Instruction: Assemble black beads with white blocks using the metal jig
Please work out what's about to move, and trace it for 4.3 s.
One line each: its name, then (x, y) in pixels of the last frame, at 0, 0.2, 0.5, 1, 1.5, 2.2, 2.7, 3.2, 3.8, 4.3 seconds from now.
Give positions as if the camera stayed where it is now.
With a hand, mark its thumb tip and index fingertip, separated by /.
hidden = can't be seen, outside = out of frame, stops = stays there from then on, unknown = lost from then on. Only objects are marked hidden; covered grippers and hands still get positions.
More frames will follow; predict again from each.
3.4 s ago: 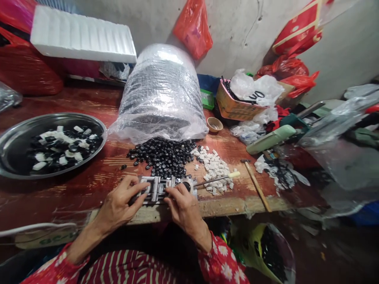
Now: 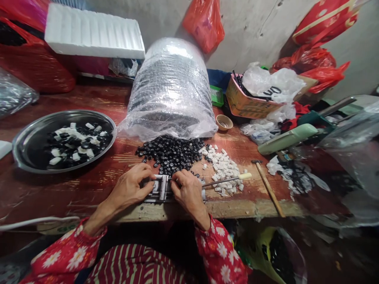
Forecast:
small white block: hidden hidden hidden hidden hidden hidden (204, 159) (166, 181) hidden hidden
left hand: (152, 181)/(155, 180) (151, 181)/(153, 183) (154, 184)/(153, 182) (155, 186)/(155, 182) (155, 186)/(154, 182) (155, 187)/(155, 181) (154, 187)/(155, 181) (152, 187)/(156, 180) (158, 195)/(163, 190) (160, 195)/(164, 191)
right hand: (173, 181)/(173, 183) (173, 181)/(173, 185) (172, 181)/(173, 183) (175, 181)/(173, 180) (173, 182)/(173, 182) (177, 183)/(172, 187) (206, 167)/(202, 167) (172, 191)/(166, 178) (170, 197)/(166, 186) (226, 198)/(225, 195)

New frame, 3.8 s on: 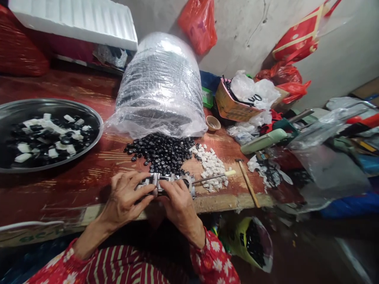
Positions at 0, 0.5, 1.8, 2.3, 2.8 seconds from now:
left hand: (150, 193)/(155, 188) (152, 193)/(155, 189) (150, 192)/(153, 187) (146, 188)/(148, 183) (147, 185)/(150, 180)
right hand: (162, 194)/(158, 183) (214, 194)/(213, 191) (176, 182)/(175, 179) (155, 173)/(156, 175) (166, 168)/(165, 171)

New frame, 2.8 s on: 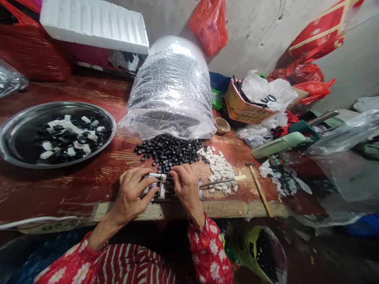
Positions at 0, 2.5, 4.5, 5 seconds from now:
metal jig lever with cream tip: (223, 181) (192, 229) (224, 181) (224, 181)
left hand: (155, 186)/(157, 181) (148, 192)/(156, 180) (143, 166)/(142, 162) (167, 164)/(166, 162)
right hand: (174, 170)/(172, 173) (197, 252)/(192, 258) (232, 186)/(231, 184) (191, 163)/(190, 161)

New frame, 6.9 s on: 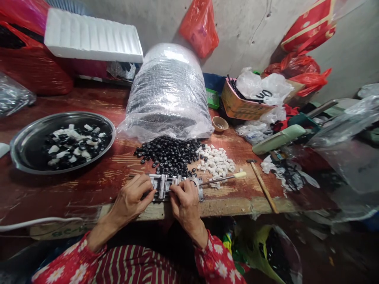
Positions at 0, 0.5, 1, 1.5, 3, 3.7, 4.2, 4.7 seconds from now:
small white block: hidden hidden hidden hidden hidden hidden (195, 162) (158, 175)
left hand: (152, 189)/(150, 194) (152, 192)/(152, 196) (148, 174)/(148, 175) (156, 166)/(155, 166) (155, 178)/(152, 181) (157, 181)/(151, 184) (153, 177)/(154, 176) (153, 178)/(155, 178)
right hand: (174, 191)/(170, 189) (173, 191)/(171, 192) (179, 178)/(175, 177) (172, 165)/(168, 165) (173, 180)/(172, 182) (182, 176)/(178, 177) (196, 165)/(193, 162) (166, 179)/(161, 178)

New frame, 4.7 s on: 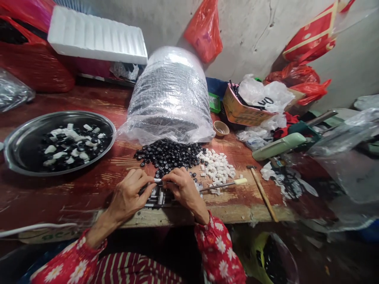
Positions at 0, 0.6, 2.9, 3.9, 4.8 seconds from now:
metal jig lever with cream tip: (224, 185) (224, 185) (224, 185) (224, 185) (226, 195)
right hand: (166, 183)/(161, 182) (162, 185)/(160, 182) (173, 208)/(172, 197) (167, 202)/(162, 193) (220, 196)/(219, 193)

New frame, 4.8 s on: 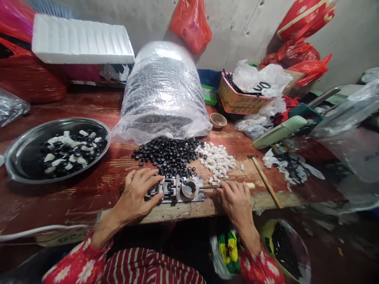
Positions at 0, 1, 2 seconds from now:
metal jig lever with cream tip: (227, 186) (204, 227) (197, 228)
left hand: (160, 192)/(163, 179) (153, 197)/(152, 174) (147, 195)/(151, 187)
right hand: (220, 188)/(219, 184) (213, 240)/(199, 231) (203, 244)/(199, 254)

